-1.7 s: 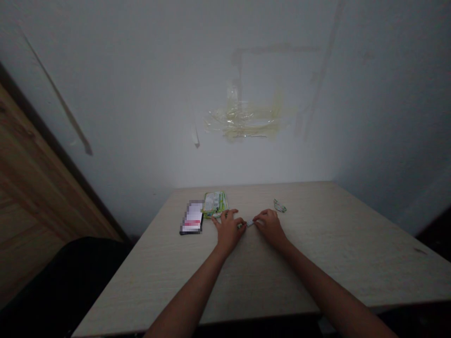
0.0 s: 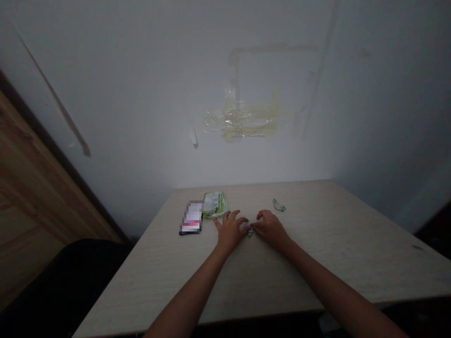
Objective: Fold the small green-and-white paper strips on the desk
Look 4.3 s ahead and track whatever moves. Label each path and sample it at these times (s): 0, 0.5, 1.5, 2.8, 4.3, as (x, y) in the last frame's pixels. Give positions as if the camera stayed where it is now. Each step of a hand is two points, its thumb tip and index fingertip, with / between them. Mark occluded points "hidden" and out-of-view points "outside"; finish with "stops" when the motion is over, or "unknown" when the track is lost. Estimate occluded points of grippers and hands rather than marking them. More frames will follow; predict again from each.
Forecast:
right hand: (254, 227)/(252, 227) (254, 226)/(252, 226) (257, 224)/(254, 219) stops

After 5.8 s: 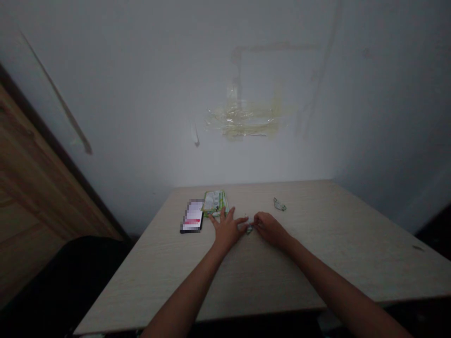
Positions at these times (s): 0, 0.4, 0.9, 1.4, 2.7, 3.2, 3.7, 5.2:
right hand: (257, 226)/(255, 225) (259, 229)/(256, 228) (259, 231)/(256, 230) (258, 228)/(254, 228) (255, 230)/(253, 230) (254, 233)/(251, 234) (254, 233)/(252, 232) (253, 225)/(252, 213)

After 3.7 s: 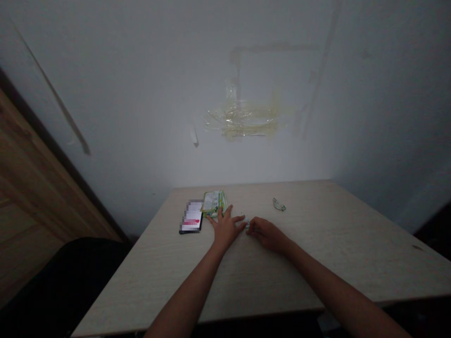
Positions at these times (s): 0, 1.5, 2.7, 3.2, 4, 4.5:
right hand: (254, 233)/(251, 232) (253, 226)/(252, 214) (254, 219)/(255, 214) (253, 219)/(251, 214) (251, 219)/(252, 218) (251, 220)/(251, 222)

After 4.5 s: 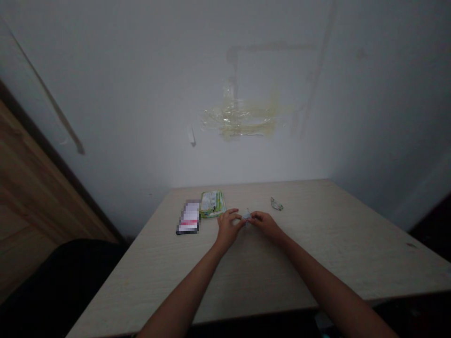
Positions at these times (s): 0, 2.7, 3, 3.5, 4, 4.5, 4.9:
folded green-and-white paper strip: (276, 205) (276, 205) (276, 205) (276, 205) (275, 204) (267, 211) (266, 211)
right hand: (248, 219)/(249, 222) (248, 219)/(250, 224) (249, 219)/(250, 223) (258, 215)/(255, 212) (279, 210)/(275, 206) (269, 213)/(267, 214) (268, 208)/(271, 205)

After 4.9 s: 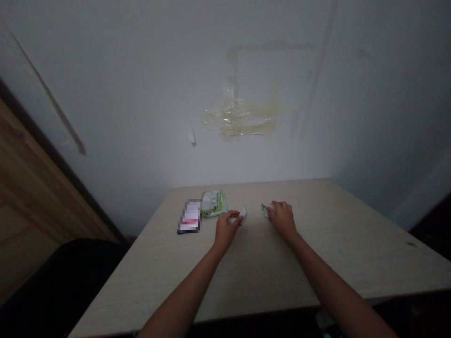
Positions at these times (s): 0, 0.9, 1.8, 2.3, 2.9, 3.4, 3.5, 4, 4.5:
folded green-and-white paper strip: (266, 210) (262, 217) (253, 218) (262, 213) (259, 215) (256, 215) (254, 216) (250, 215) (248, 218)
right hand: (269, 208)/(271, 205) (266, 213)/(266, 214) (257, 212)/(259, 216) (264, 211)/(265, 214) (262, 213)/(263, 215) (259, 212)/(254, 206) (258, 214)/(252, 207) (252, 217)/(253, 212) (251, 217)/(252, 212)

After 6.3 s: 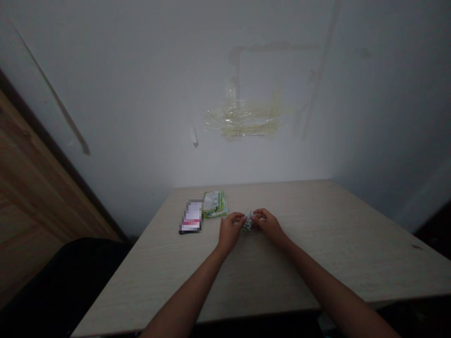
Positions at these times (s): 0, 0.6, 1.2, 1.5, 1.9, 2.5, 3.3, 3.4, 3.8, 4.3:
left hand: (246, 218)/(246, 218) (248, 219)/(245, 220) (246, 219)/(248, 219) (249, 227)/(247, 215) (246, 226)/(246, 214) stops

